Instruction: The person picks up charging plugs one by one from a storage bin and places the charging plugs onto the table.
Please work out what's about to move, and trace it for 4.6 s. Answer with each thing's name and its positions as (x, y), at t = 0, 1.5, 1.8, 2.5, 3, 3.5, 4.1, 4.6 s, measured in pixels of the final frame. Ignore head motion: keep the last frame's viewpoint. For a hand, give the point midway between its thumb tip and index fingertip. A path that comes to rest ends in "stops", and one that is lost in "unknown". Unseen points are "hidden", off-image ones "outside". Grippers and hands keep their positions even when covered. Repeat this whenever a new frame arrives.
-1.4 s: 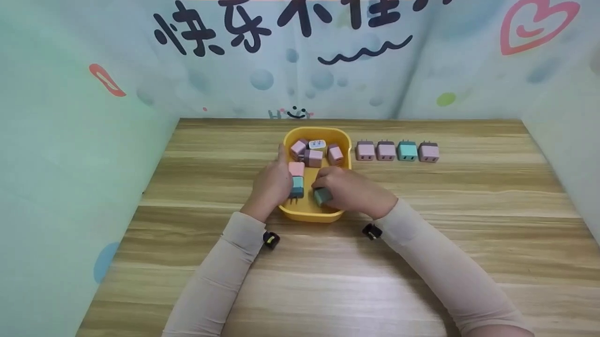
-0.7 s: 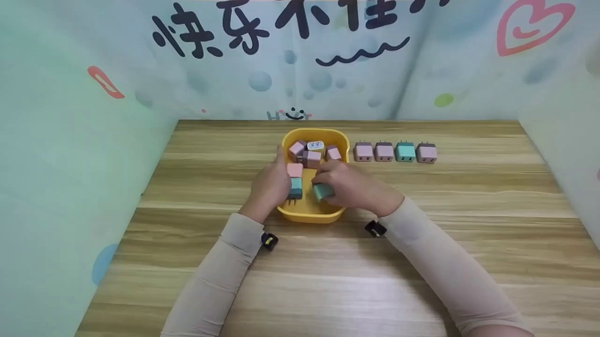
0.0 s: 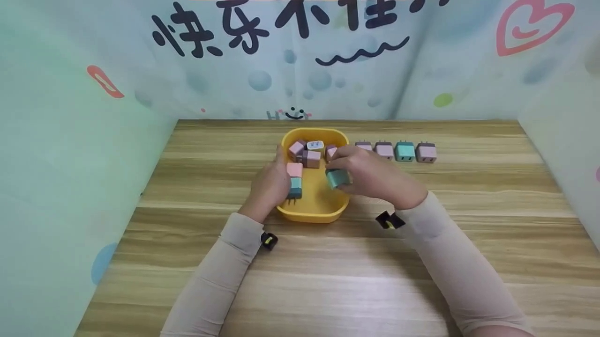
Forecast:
teal charging plug: (337, 178) (425, 137) (439, 139) (450, 145) (450, 150) (447, 153) stops
right hand: (331, 174) (420, 132) (433, 135) (444, 141) (446, 144) stops

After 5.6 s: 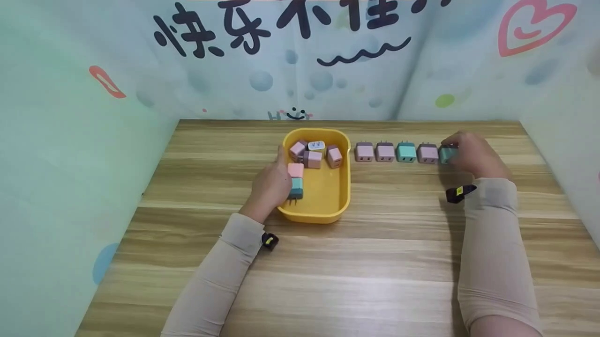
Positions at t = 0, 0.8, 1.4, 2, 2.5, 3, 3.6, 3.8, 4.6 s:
right hand: (447, 147) (444, 144) (439, 130) (427, 128) (402, 136) (367, 153) (328, 173) (322, 179) (319, 157)

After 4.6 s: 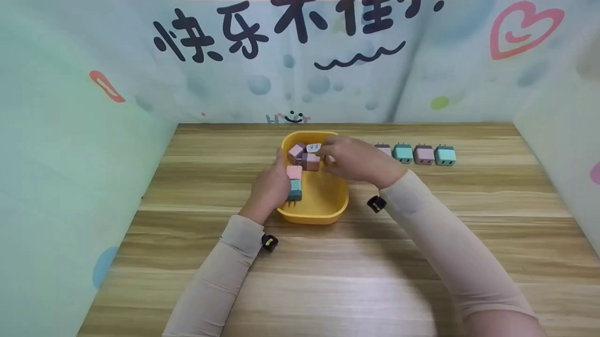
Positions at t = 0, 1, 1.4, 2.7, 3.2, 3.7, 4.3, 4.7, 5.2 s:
pink-purple charging plug: (311, 162) hidden hidden hidden (315, 191) (314, 188) (318, 176) (327, 170) (345, 166)
right hand: (317, 158) (307, 160) (308, 177) (307, 184) (307, 184) (306, 182) (312, 169) (320, 163) (335, 162)

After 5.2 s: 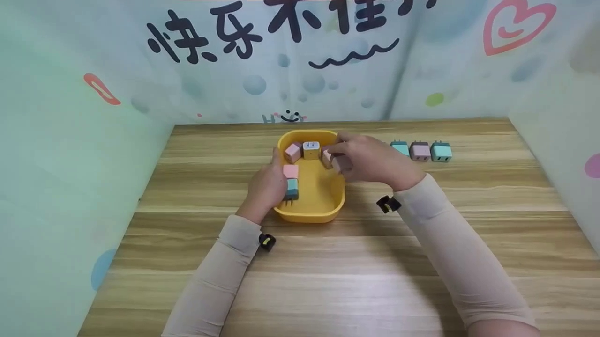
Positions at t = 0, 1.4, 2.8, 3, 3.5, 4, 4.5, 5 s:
pink-purple charging plug: (341, 164) (360, 165) (362, 173) stops
right hand: (332, 160) (352, 159) stops

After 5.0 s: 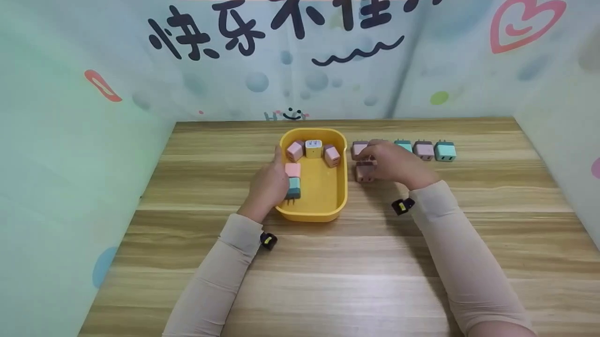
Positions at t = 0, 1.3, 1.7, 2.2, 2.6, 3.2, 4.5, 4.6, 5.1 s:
teal charging plug: (293, 188) (293, 188) (293, 188) (293, 188) (293, 188) (293, 187) (311, 192) (311, 191) (313, 195)
right hand: (356, 162) (348, 148) (331, 163) (311, 181) (296, 187) (288, 193) (310, 184) stops

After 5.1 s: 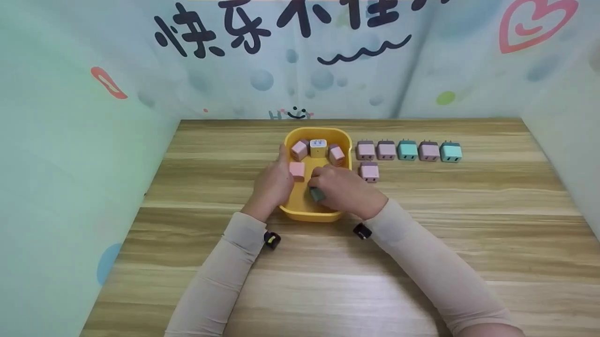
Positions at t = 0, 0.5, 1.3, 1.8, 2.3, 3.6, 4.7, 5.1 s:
teal charging plug: (317, 195) (317, 196) (321, 191) (323, 187) (340, 173) (390, 153) (389, 172) (388, 173)
right hand: (312, 185) (313, 187) (317, 185) (318, 182) (333, 171) (385, 150) (387, 165) (387, 167)

